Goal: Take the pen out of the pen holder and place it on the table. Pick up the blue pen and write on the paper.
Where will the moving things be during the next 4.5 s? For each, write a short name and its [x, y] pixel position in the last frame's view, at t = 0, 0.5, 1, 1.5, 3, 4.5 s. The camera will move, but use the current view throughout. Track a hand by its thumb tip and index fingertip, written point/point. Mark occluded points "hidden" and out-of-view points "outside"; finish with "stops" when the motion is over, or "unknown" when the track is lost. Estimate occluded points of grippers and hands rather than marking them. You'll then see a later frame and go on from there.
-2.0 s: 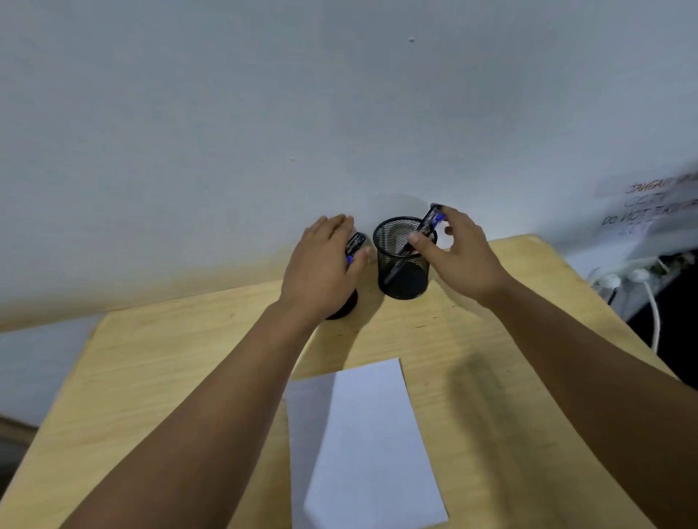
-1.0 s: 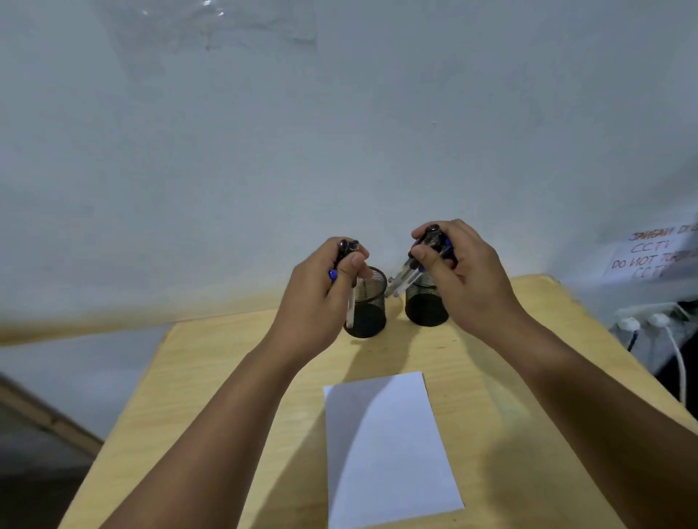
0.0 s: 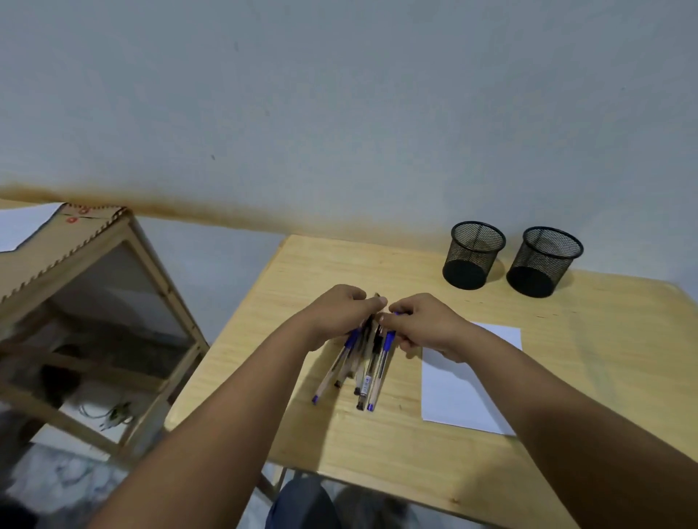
blue pen: [335, 366] [319, 328] [298, 347] [323, 314] [531, 380] [553, 376]
blue pen: [381, 369] [410, 379] stops
clear and blue pen cap: hidden hidden hidden hidden [443, 360] [433, 312]
left hand: [389, 296]/[371, 320] [329, 323]/[324, 305] [276, 355]/[281, 359] [300, 319]/[300, 319] [459, 367]/[456, 377] [433, 308]/[435, 294]
right hand: [378, 316]/[387, 329] [386, 317]/[376, 311] [315, 334]/[304, 325] [336, 307]/[329, 305] [497, 375]/[499, 371] [527, 361]/[521, 366]

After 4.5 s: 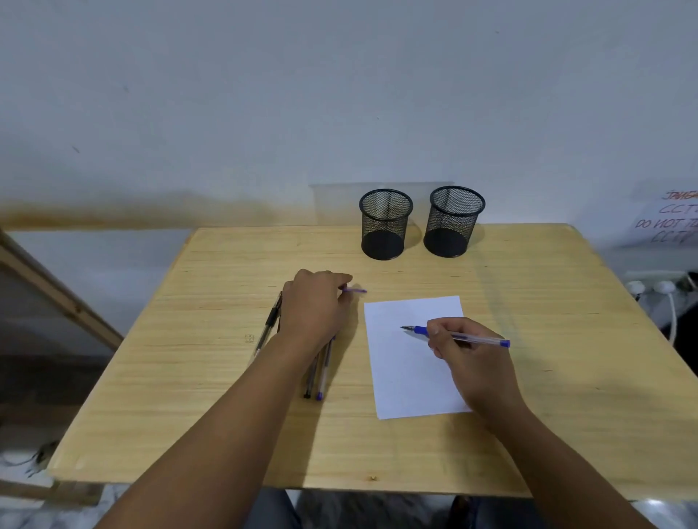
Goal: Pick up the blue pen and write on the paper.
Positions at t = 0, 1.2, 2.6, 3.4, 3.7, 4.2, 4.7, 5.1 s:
blue pen: [456, 336] [420, 279] [409, 281] stops
left hand: [347, 286]/[350, 271] [378, 340]/[366, 307] [380, 337]/[364, 297] [380, 340]/[369, 312] stops
right hand: [434, 325]/[429, 330] [396, 281]/[393, 281] [378, 288]/[387, 287] stops

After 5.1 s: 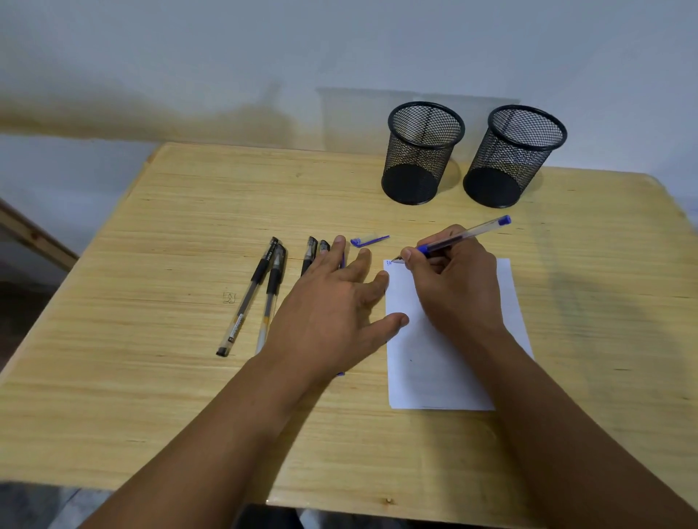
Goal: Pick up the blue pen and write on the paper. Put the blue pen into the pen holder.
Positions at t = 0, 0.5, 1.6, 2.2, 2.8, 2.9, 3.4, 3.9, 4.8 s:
blue pen: [453, 240] [454, 241] [463, 237] [479, 225] [524, 257] [538, 267] [575, 267] [539, 288] [540, 323]
clear and blue pen cap: [370, 240] [370, 240] [370, 240] [370, 240] [371, 241] [371, 241] [384, 258] [402, 284] [407, 304]
left hand: [405, 315]/[390, 274] [405, 315]/[390, 274] [404, 313]/[389, 272] [405, 316]/[384, 290] [367, 241]/[356, 256] [362, 239]/[353, 255] [380, 264]/[381, 260] [402, 303]/[407, 296] [419, 319]/[419, 305]
right hand: [408, 247]/[419, 250] [409, 249]/[420, 249] [416, 241]/[425, 245] [432, 223]/[431, 229] [467, 248]/[464, 259] [481, 258]/[477, 268] [491, 267]/[500, 259] [451, 290]/[461, 284] [444, 326]/[452, 312]

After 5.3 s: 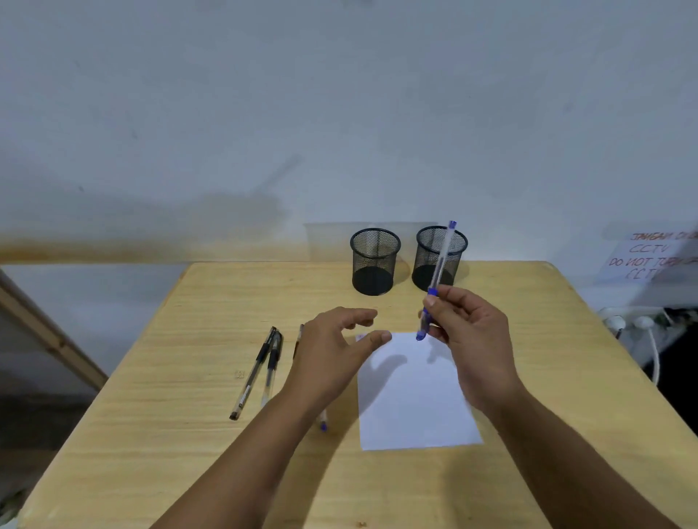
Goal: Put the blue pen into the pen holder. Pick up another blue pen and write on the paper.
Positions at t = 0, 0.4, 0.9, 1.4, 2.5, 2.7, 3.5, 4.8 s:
blue pen: [437, 280] [412, 249] [385, 252] stops
blue pen: [324, 409] [324, 409] [324, 409] [324, 409] [347, 347] [371, 339] [401, 398] [406, 416]
clear and blue pen cap: hidden hidden hidden hidden hidden hidden [378, 348] [342, 333]
left hand: [387, 333]/[377, 309] [385, 287]/[348, 261] [372, 281]/[352, 263] [331, 353]/[327, 338] [332, 407]/[335, 392] [345, 400]/[349, 387] [370, 346]/[375, 335] [344, 318]/[338, 317]
right hand: [427, 300]/[427, 292] [426, 245]/[418, 247] [394, 248]/[401, 225] [358, 303]/[348, 300] [352, 304]/[358, 291] [378, 312]/[388, 288] [389, 361]/[373, 364] [398, 391]/[391, 364]

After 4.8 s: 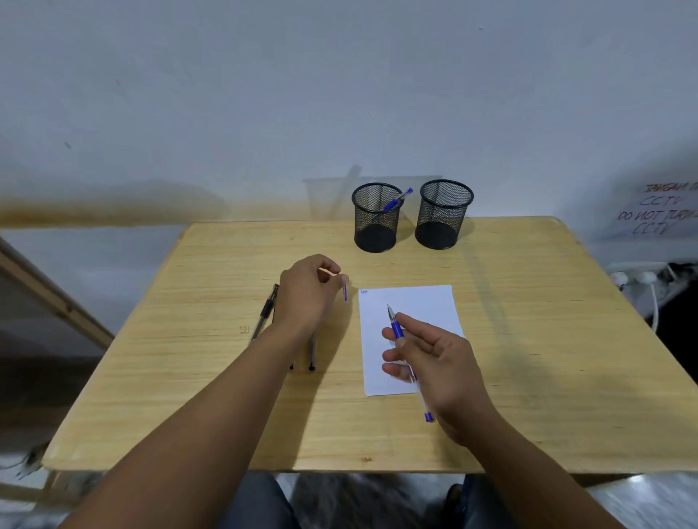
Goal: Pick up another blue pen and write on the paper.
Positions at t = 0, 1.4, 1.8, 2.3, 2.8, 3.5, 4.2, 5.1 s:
blue pen: [409, 363] [418, 272] [411, 266] [415, 271] [410, 268] stops
left hand: [347, 272]/[340, 272] [390, 347]/[364, 305] [389, 346]/[366, 300] [389, 348]/[365, 306] [399, 349]/[369, 304] stops
right hand: [401, 340]/[394, 315] [396, 275]/[389, 271] [389, 276]/[387, 270] [384, 280]/[387, 276] [381, 278]/[383, 281] stops

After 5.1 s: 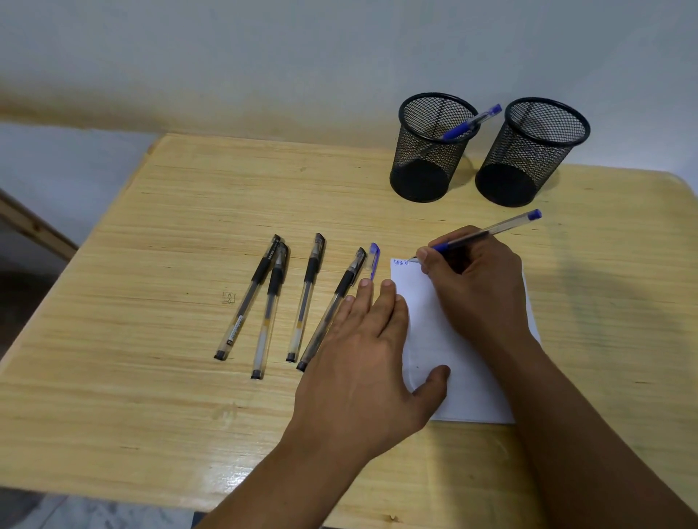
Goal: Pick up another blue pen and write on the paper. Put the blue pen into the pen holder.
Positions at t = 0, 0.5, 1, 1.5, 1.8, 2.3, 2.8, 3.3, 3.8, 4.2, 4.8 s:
blue pen: [476, 236] [479, 235] [478, 236] [479, 236] [481, 237] [497, 236] [534, 248] [593, 332] [592, 348] [568, 331] [575, 341]
clear and blue pen cap: [373, 260] [373, 260] [373, 260] [373, 260] [373, 260] [373, 260] [373, 260] [377, 259] [378, 232] [383, 276] [418, 303]
left hand: [451, 361]/[409, 283] [455, 361]/[411, 279] [451, 362]/[407, 282] [451, 362]/[408, 280] [450, 362]/[408, 279] [450, 362]/[405, 275] [449, 359]/[408, 336] [375, 245]/[367, 234] [381, 224]/[384, 219] [369, 254]/[370, 244] [401, 300]/[396, 288]
right hand: [423, 247]/[426, 247] [426, 247]/[431, 247] [424, 251]/[432, 249] [426, 251]/[435, 247] [425, 252]/[435, 250] [437, 245]/[447, 248] [468, 254]/[468, 255] [517, 334]/[515, 334] [503, 351]/[511, 347] [464, 339]/[476, 319] [479, 333]/[498, 313]

